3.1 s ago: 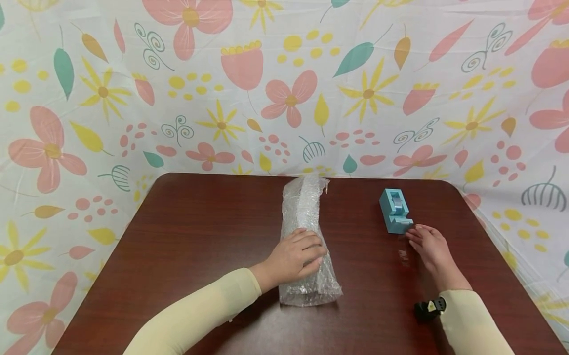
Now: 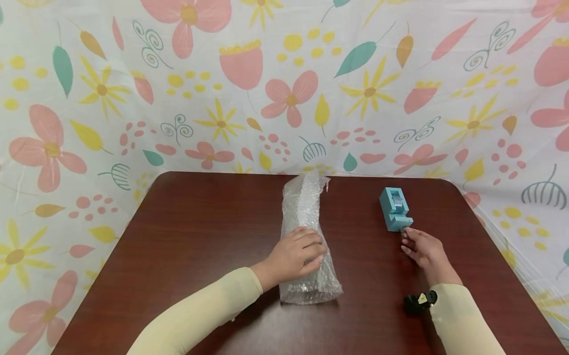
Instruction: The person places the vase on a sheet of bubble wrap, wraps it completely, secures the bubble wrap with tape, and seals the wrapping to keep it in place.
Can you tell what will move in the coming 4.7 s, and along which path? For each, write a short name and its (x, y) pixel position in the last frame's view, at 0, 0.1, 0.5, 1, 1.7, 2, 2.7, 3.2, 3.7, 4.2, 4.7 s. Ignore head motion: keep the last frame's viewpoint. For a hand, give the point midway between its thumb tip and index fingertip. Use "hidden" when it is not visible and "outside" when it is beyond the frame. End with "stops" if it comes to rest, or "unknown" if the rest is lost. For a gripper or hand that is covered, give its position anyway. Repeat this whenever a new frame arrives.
strip of clear tape: hidden hidden (407, 247) (412, 242) (407, 228) (388, 216) (343, 214) (313, 216) (305, 219) (305, 222) (306, 224)

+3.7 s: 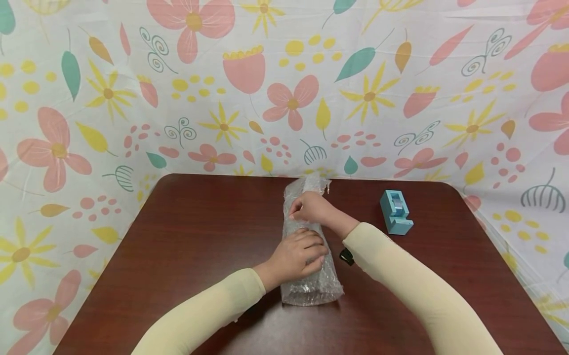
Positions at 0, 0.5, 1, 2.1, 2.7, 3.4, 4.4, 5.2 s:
right hand: (300, 219) (302, 222) (302, 221) (310, 219) (320, 223) (330, 231) (335, 236) (332, 241)

